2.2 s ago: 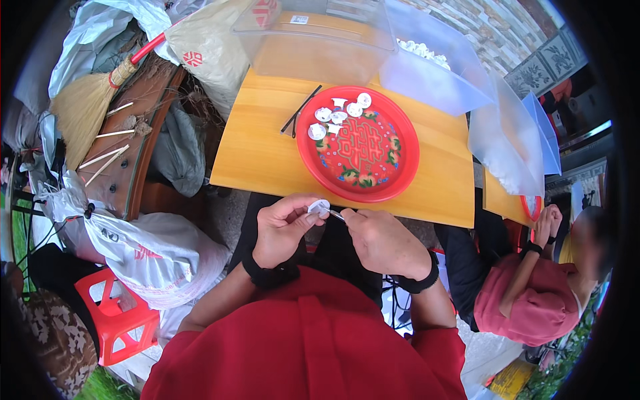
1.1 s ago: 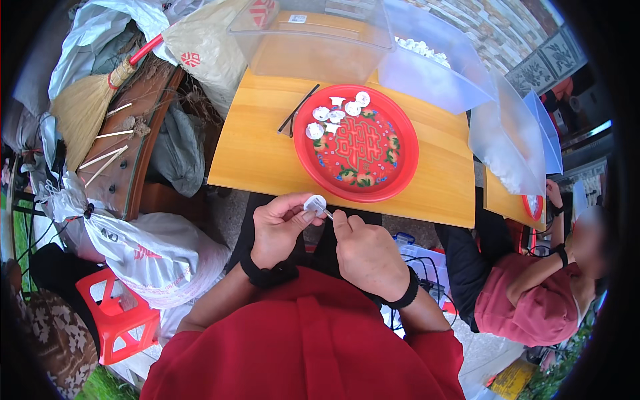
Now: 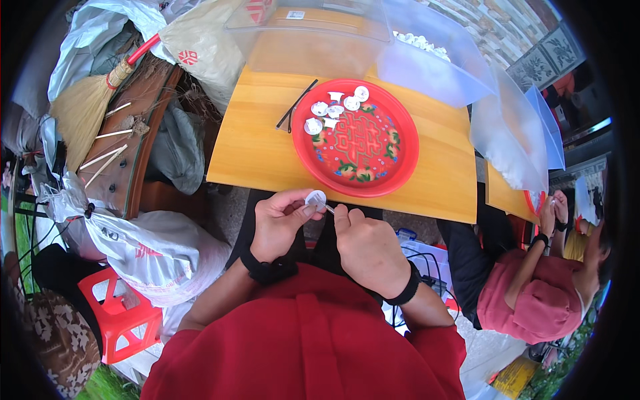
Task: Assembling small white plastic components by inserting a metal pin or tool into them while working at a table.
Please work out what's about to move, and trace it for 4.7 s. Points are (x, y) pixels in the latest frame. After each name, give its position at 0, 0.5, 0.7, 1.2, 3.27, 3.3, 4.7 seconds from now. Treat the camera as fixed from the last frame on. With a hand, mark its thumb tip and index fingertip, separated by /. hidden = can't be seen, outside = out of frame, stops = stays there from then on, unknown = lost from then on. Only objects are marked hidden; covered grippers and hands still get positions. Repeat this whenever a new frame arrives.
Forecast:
small purple-handled screwdriver: (333, 211) (332, 214) (330, 214) (326, 214) (356, 212) (362, 208) (346, 189)
right hand: (348, 235)/(346, 211) (337, 232)/(332, 210) (336, 234)/(330, 208) (347, 240)/(341, 215) (358, 229)/(355, 217) (358, 224)/(356, 210) (334, 202)/(339, 197)

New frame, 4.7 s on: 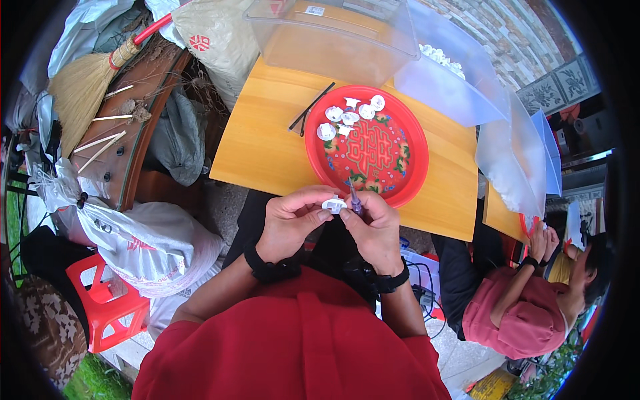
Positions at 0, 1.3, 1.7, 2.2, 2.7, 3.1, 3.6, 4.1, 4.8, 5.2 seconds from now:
small purple-handled screwdriver: (355, 200) (348, 223) (345, 221) (341, 219) (355, 204) (357, 210) (343, 223) (336, 225) (350, 193) (510, 92)
left hand: (327, 214)/(334, 196) (326, 224)/(330, 206) (326, 222)/(329, 205) (325, 220)/(327, 202) (325, 220)/(330, 198) (324, 219)/(329, 196) (328, 219)/(333, 201) (323, 221)/(331, 207) (329, 217)/(336, 192) (309, 202)/(308, 179)
right hand: (342, 212)/(348, 208) (369, 239)/(360, 218) (369, 241)/(358, 217) (363, 241)/(357, 215) (346, 220)/(349, 210) (353, 222)/(355, 205) (355, 239)/(351, 217) (357, 250)/(354, 231) (343, 209)/(350, 210) (481, 85)/(480, 89)

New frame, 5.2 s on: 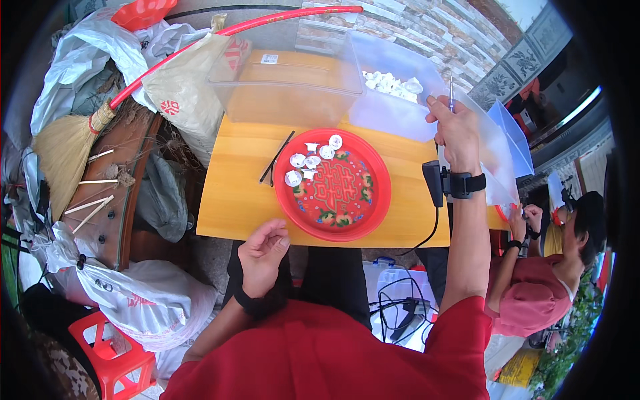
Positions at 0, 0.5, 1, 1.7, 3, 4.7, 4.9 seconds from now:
small purple-handled screwdriver: (451, 102) (305, 171) (314, 234) (342, 255) (321, 268) (321, 262) (320, 261)
white round plastic component: (309, 174) (306, 174) (312, 218) (302, 252) (299, 253) (297, 247) (297, 248)
left hand: (287, 244)/(282, 224) (284, 241)/(282, 229) (295, 242)/(298, 224) (291, 252)/(301, 239) (295, 257)/(297, 237) stops
right hand: (422, 105)/(423, 108) (311, 181)/(315, 175) (321, 233)/(320, 221) (327, 257)/(326, 248) (330, 279)/(324, 263) (332, 277)/(323, 253) (334, 277)/(322, 252)

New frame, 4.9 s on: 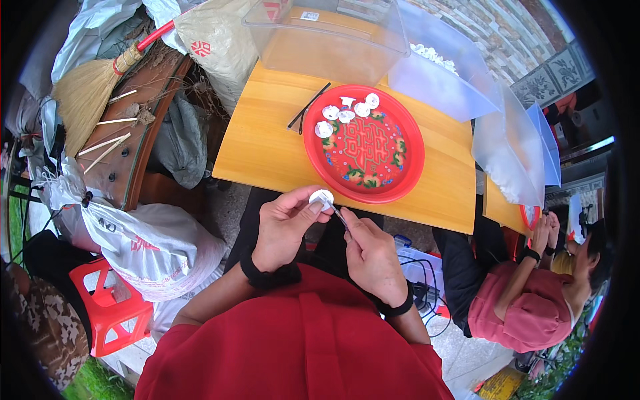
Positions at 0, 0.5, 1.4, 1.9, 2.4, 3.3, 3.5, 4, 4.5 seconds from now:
small purple-handled screwdriver: (342, 220) (337, 214) (336, 214) (339, 219) (334, 214) (337, 221) (334, 220) (330, 215) hidden
white round plastic component: (321, 200) hidden hidden (324, 213) (320, 208) (321, 199) (320, 198) (320, 202) (319, 207)
right hand: (354, 241)/(347, 211) (348, 243)/(343, 211) (348, 243)/(343, 211) (360, 242)/(350, 220) (352, 242)/(349, 220) (342, 233)/(333, 209) (337, 233)/(330, 209) (345, 243)/(340, 213) (340, 248)/(341, 241)

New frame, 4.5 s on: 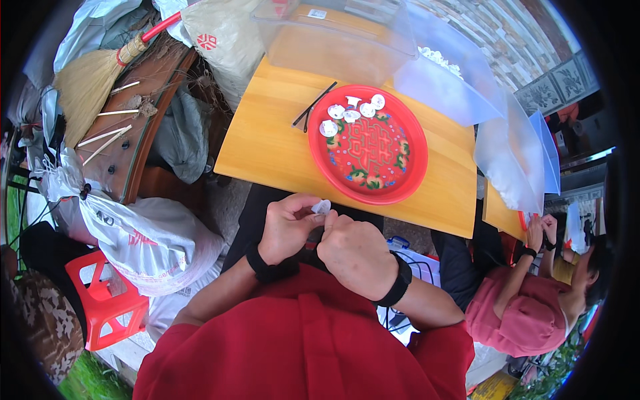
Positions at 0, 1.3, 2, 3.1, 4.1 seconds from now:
small purple-handled screwdriver: hidden hidden (339, 214) (330, 211) (347, 191)
white round plastic component: (321, 207) (325, 210) (320, 200) (326, 204) (332, 201)
left hand: (322, 216)/(321, 199) (317, 209)/(326, 200) (316, 211)/(321, 185) (322, 213)/(326, 194) (328, 215)/(327, 191)
right hand: (342, 249)/(342, 241) (347, 243)/(344, 220) (361, 244)/(353, 213) (351, 236)/(351, 222) (339, 207)/(338, 202)

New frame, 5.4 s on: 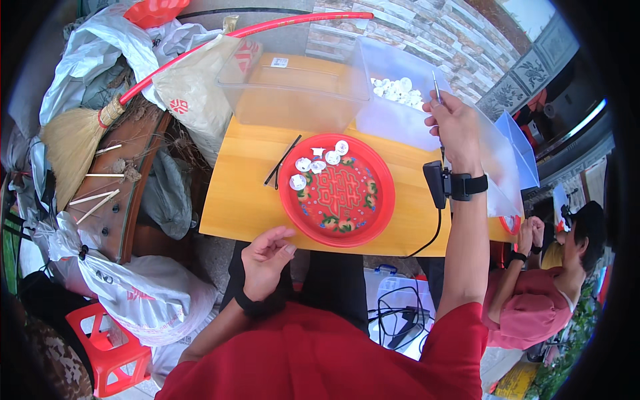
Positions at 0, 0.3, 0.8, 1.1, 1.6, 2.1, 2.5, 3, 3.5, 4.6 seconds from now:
small purple-handled screwdriver: (438, 98) (328, 159) (321, 163) (318, 224) (329, 246) (333, 247) (332, 254) (321, 270) (317, 269) (308, 260)
white round plastic component: (318, 166) (318, 166) (319, 205) (319, 235) (310, 264) (310, 259) (309, 263) (299, 256) stops
left hand: (290, 246)/(285, 225) (289, 245)/(286, 229) (291, 244)/(288, 229) (299, 248)/(305, 230) (302, 266)/(310, 248) (303, 268)/(305, 248) (301, 266)/(304, 247) (298, 266)/(298, 244) stops
right hand: (426, 103)/(421, 103) (326, 167)/(334, 163) (326, 179)/(331, 174) (320, 241)/(323, 217) (317, 263)/(319, 253) (317, 259)/(320, 258) (316, 265)/(320, 265) (325, 281)/(323, 258) (324, 283)/(319, 263) (324, 277)/(311, 249)

